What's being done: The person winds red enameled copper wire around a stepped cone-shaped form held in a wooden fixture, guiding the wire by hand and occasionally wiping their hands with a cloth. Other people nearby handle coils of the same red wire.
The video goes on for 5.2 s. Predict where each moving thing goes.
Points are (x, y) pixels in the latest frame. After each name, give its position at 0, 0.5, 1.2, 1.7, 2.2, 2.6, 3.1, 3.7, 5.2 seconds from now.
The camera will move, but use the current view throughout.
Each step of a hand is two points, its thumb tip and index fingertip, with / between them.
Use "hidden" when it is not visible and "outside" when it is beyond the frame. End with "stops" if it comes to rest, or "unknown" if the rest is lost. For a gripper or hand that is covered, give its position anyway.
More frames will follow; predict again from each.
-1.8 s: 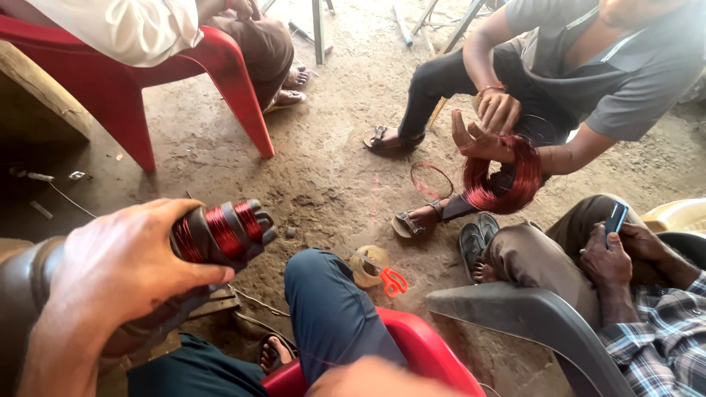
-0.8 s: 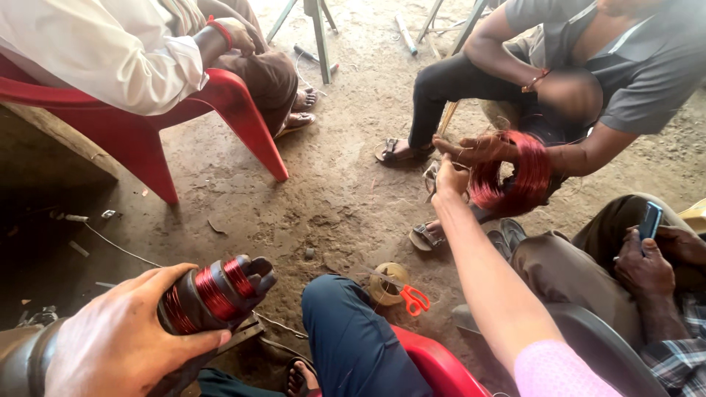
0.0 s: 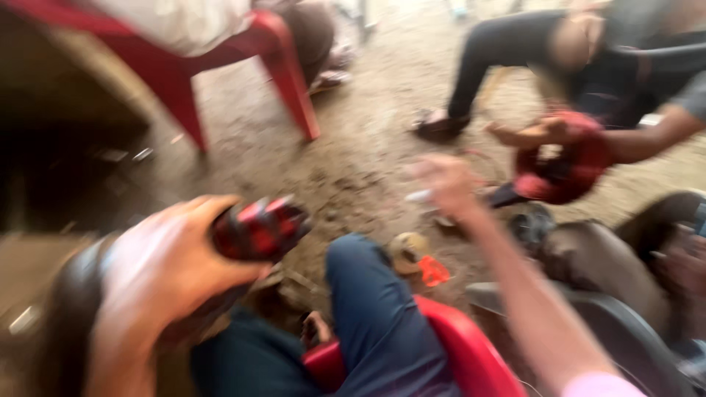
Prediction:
small off-white cloth: (421, 194) (565, 185) (438, 198) (350, 177) (316, 230) (328, 221) (329, 184) (315, 233) (309, 255)
left hand: (269, 272)/(242, 216) (275, 270)/(245, 214) (272, 280)/(242, 223) (278, 269)/(253, 214) (274, 261)/(246, 200) (277, 262)/(251, 201) (273, 269)/(251, 208) (276, 262)/(248, 196) (278, 262)/(245, 179)
right hand: (419, 171)/(413, 169) (586, 153)/(556, 143) (455, 171)/(435, 173) (359, 173)/(350, 156) (296, 212)/(285, 208) (314, 205)/(305, 197) (323, 163)/(310, 165) (303, 230)/(297, 219) (303, 254)/(303, 258)

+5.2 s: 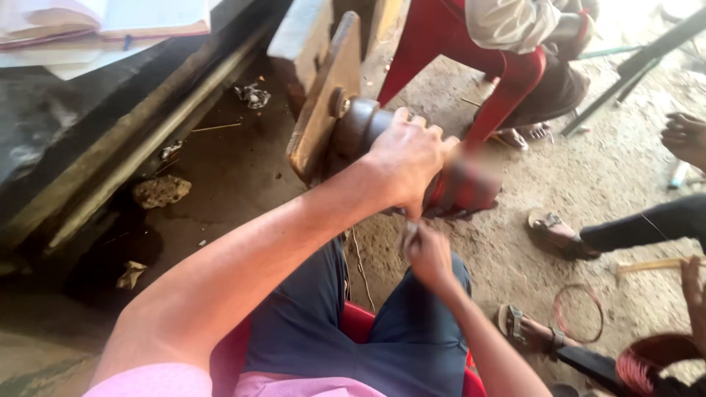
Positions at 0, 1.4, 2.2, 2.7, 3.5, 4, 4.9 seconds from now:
small off-white cloth: (409, 236) hidden (424, 264) (405, 290) (506, 175) (445, 244) hidden
left hand: (412, 217)/(448, 145) (406, 222)/(433, 155) (402, 205)/(426, 151) (408, 214)/(433, 145) (394, 194)/(432, 132) (388, 190)/(429, 127) (380, 224)/(428, 160)
right hand: (407, 231)/(402, 234) (415, 221)/(414, 226) (451, 256)/(433, 260) (423, 282)/(413, 283) (509, 176)/(505, 187) (459, 244)/(455, 252) (421, 193)/(419, 187)

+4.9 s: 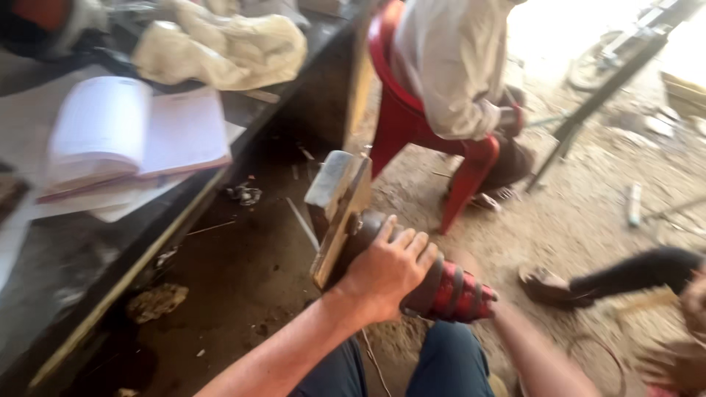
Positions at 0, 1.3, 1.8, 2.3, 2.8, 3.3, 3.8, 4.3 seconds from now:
small off-white cloth: hidden hidden hidden (488, 213) (493, 180) (507, 277) (432, 369) (437, 332)
left hand: (395, 308)/(428, 244) (394, 285)/(424, 220) (406, 301)/(440, 234) (405, 294)/(438, 236) (404, 294)/(438, 237) (404, 291)/(438, 237) (403, 283)/(429, 229) (398, 291)/(427, 233)
right hand: (422, 270)/(418, 265) (413, 356)/(404, 351) (429, 292)/(430, 297) (465, 216)/(458, 216) (491, 197)/(487, 201) (513, 276)/(504, 278) (454, 360)/(454, 362) (434, 320)/(429, 309)

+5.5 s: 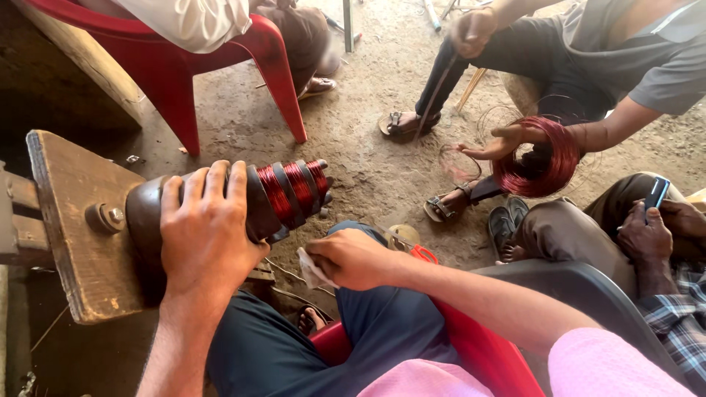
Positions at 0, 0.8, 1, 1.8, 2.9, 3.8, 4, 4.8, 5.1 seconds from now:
small off-white cloth: (314, 270) (305, 272) (303, 274) (305, 273) (308, 275) (278, 112) (314, 254) (347, 237) (281, 145)
left hand: (264, 240)/(239, 164) (257, 239)/(237, 164) (257, 240)/(237, 165) (257, 240)/(236, 164) (260, 238)/(238, 162) (275, 264)/(272, 188) (264, 259)/(250, 183) (268, 238)/(250, 170) (274, 244)/(255, 175)
right hand: (321, 265)/(315, 262) (310, 269)/(305, 270) (308, 269)/(303, 269) (310, 270)/(305, 269) (316, 272)/(312, 274) (300, 116)/(301, 132) (316, 248)/(317, 250) (347, 237)/(354, 246) (296, 143)/(290, 150)

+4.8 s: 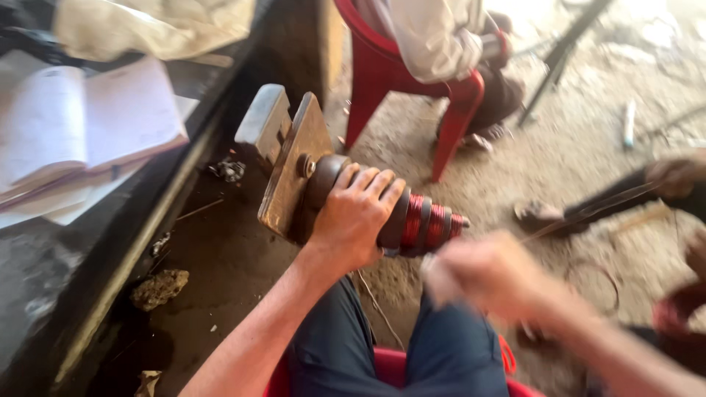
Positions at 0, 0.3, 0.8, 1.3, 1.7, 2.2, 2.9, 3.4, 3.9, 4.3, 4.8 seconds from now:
small off-white cloth: (439, 280) (427, 176) (415, 311) (440, 183) (408, 278) (399, 284) (389, 275) stops
red enameled copper wire strand: (563, 223) hidden hidden hidden hidden hidden hidden hidden hidden hidden (449, 273)
left hand: (377, 240)/(397, 182) (378, 248)/(398, 188) (374, 229)/(398, 178) (375, 244)/(397, 197) (372, 235)/(393, 182) (374, 236)/(393, 178) (363, 235)/(380, 171) stops
right hand: (439, 280)/(441, 291) (440, 180)/(432, 183) (418, 313)/(416, 309) (432, 185)/(426, 188) (412, 283)/(410, 277) (400, 285)/(401, 285) (393, 280)/(391, 278) stops

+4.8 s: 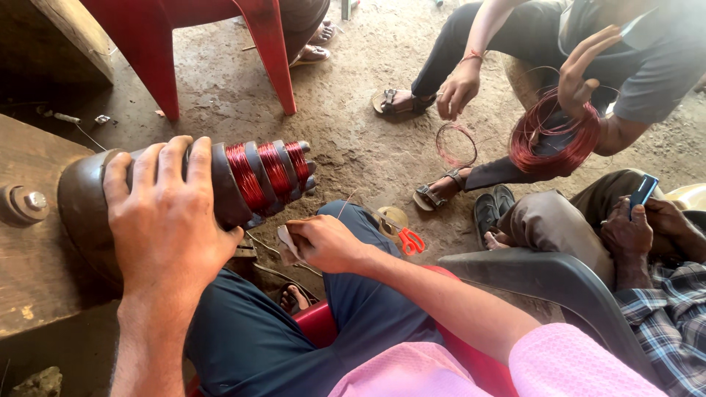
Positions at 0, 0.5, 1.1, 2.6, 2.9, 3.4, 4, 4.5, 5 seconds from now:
small off-white cloth: (289, 243) (287, 249) (292, 245) (293, 246) (292, 246) (296, 248) (300, 251) (331, 257) (331, 294)
red enameled copper wire strand: (345, 204) (343, 212) (345, 210) (344, 210) (343, 211) (348, 216) (360, 216) hidden hidden
left hand: (232, 223)/(203, 142) (232, 222)/(201, 140) (236, 219)/(208, 141) (234, 222)/(205, 140) (232, 223)/(203, 141) (239, 221)/(209, 138) (246, 214)/(217, 136) (243, 209)/(229, 135) (240, 218)/(224, 146)
right hand: (291, 245)/(290, 241) (295, 247)/(290, 243) (295, 245)/(293, 241) (296, 246)/(293, 245) (297, 247)/(291, 243) (301, 247)/(293, 242) (307, 249)/(301, 247) (347, 237)/(360, 249) (339, 276)/(343, 282)

